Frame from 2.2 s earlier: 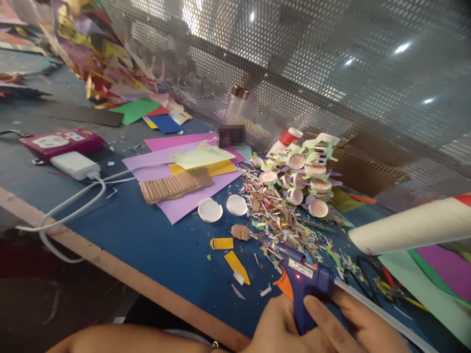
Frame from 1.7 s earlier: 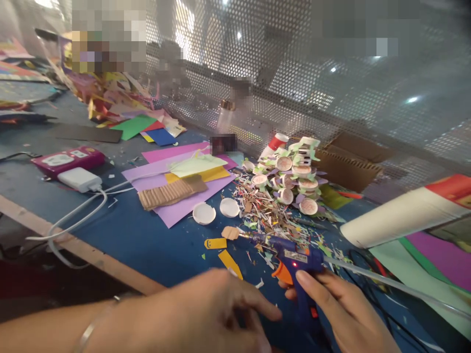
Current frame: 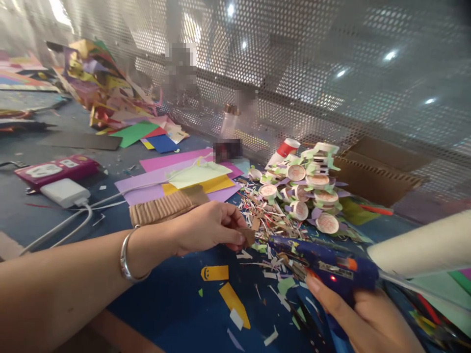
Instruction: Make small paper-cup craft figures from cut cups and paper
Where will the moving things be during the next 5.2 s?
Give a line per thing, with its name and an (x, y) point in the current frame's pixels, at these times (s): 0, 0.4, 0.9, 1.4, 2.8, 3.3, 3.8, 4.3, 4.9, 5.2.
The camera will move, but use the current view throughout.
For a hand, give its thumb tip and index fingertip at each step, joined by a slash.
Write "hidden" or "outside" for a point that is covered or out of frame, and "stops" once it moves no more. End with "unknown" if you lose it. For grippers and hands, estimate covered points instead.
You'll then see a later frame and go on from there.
blue hot glue gun: (335, 267) (337, 273) (339, 280) (332, 279) (380, 258) (371, 263) (369, 272) (362, 280) stops
small brown cardboard piece: (247, 236) (247, 239) (249, 241) (249, 240) (240, 212) (241, 216) (244, 220) (249, 231) (246, 224) (246, 223)
left hand: (250, 242)/(246, 235) (249, 244)/(247, 237) (255, 243)/(249, 237) (252, 243)/(248, 236) (244, 208)/(237, 213) (244, 211)/(238, 216) (243, 215)/(239, 219) (247, 225)/(244, 225) (246, 220)/(241, 218) (246, 221)/(240, 219)

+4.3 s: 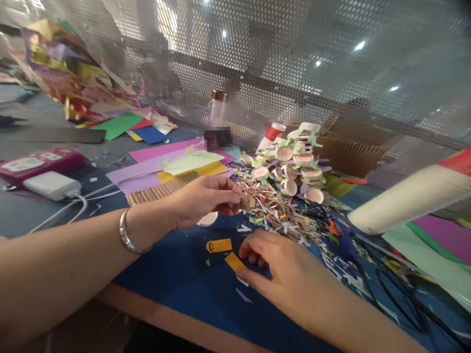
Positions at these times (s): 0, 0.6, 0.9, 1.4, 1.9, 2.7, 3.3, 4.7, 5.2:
small brown cardboard piece: (247, 202) (244, 197) (244, 196) (248, 207) (252, 218) (252, 217) (252, 216) hidden (256, 199)
yellow paper strip with smiley face: (219, 245) (218, 248) (219, 251) (266, 206) (262, 204) (264, 204) (265, 206) (258, 193) (251, 182)
left hand: (245, 198)/(242, 198) (244, 194)/(239, 193) (244, 195)/(238, 193) (251, 207)/(238, 204) (257, 219)/(244, 214) (257, 218)/(241, 219) (263, 220)/(251, 220) (269, 210)/(261, 201) (266, 205)/(258, 191)
right hand: (241, 268)/(243, 265) (232, 246)/(227, 246) (235, 247)/(225, 247) (263, 211)/(264, 216) (260, 207)/(261, 215) (258, 209)/(259, 222) (260, 211)/(261, 226) (261, 212)/(265, 216) (298, 217)/(298, 223)

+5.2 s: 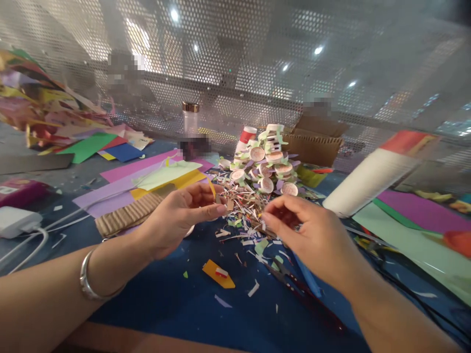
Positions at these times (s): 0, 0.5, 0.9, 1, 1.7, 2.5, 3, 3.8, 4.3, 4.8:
blue hot glue gun: (316, 222) (318, 221) (345, 212) (346, 205) (338, 202) (305, 224) (299, 228) (297, 228) (324, 208) (338, 216)
yellow paper strip with smiley face: (213, 189) (203, 190) (203, 191) (203, 194) (203, 206) (203, 204) (206, 207) (207, 208) (201, 200) (202, 202)
left hand: (231, 208)/(226, 195) (229, 205)/(220, 193) (229, 209)/(219, 195) (230, 210)/(219, 195) (231, 218)/(224, 206) (231, 218)/(228, 203) (233, 223)/(231, 209) (232, 223)/(231, 208) (232, 215)/(229, 200) (231, 218)/(228, 204)
right hand: (265, 215)/(268, 220) (312, 221)/(323, 227) (336, 214)/(340, 217) (341, 214)/(341, 216) (331, 204)/(324, 204) (283, 239)/(278, 241) (281, 242)/(272, 237) (279, 242)/(272, 249) (302, 215)/(318, 238) (318, 214)/(321, 222)

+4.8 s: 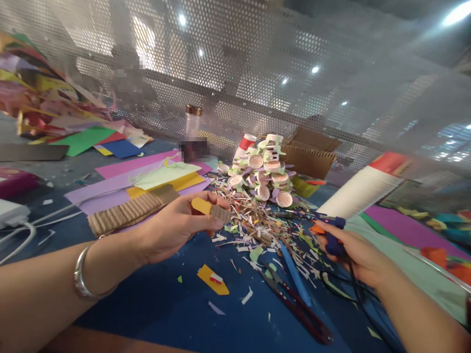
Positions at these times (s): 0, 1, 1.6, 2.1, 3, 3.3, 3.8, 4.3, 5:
blue hot glue gun: (329, 227) (312, 239) stops
small brown cardboard piece: (220, 214) (214, 211) (215, 213) (215, 214) (217, 222) (217, 221) (220, 226) (224, 224) (222, 223)
yellow paper strip with smiley face: (202, 206) (197, 203) (198, 206) (197, 208) (200, 215) (200, 215) (204, 218) (210, 214) (204, 217)
pointed yellow paper strip: (213, 279) (208, 279) (225, 247) (229, 235) (232, 230) (231, 230) (231, 234) (236, 233) (233, 228)
white cut paper cup bottom: hidden hidden hidden hidden hidden hidden hidden (178, 229) (196, 232)
left hand: (230, 224)/(227, 210) (224, 221)/(224, 207) (222, 221)/(223, 207) (222, 224)/(223, 210) (234, 233)/(228, 219) (236, 230)/(228, 220) (237, 237)/(232, 224) (182, 234)/(188, 208) (198, 253)/(201, 221)
right hand: (310, 224)/(313, 232) (219, 286)/(214, 285) (237, 245)/(220, 242) (235, 235)/(229, 235) (234, 226)/(235, 232) (235, 227)/(234, 233) (231, 229)/(231, 237) (235, 226)/(235, 234) (237, 229)/(235, 231)

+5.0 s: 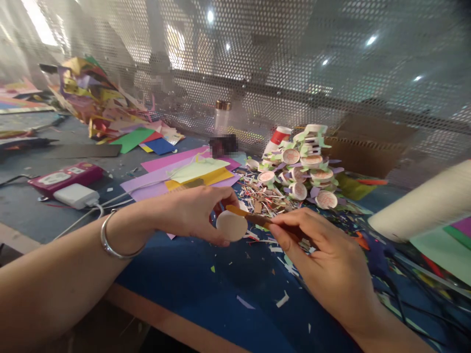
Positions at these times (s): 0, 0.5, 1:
yellow paper strip with smiley face: (237, 211) (236, 218) (239, 221)
white cut paper cup bottom: (231, 226) (238, 215) (247, 227)
left hand: (231, 246)/(233, 215) (238, 237)/(248, 207) (241, 238)/(257, 212)

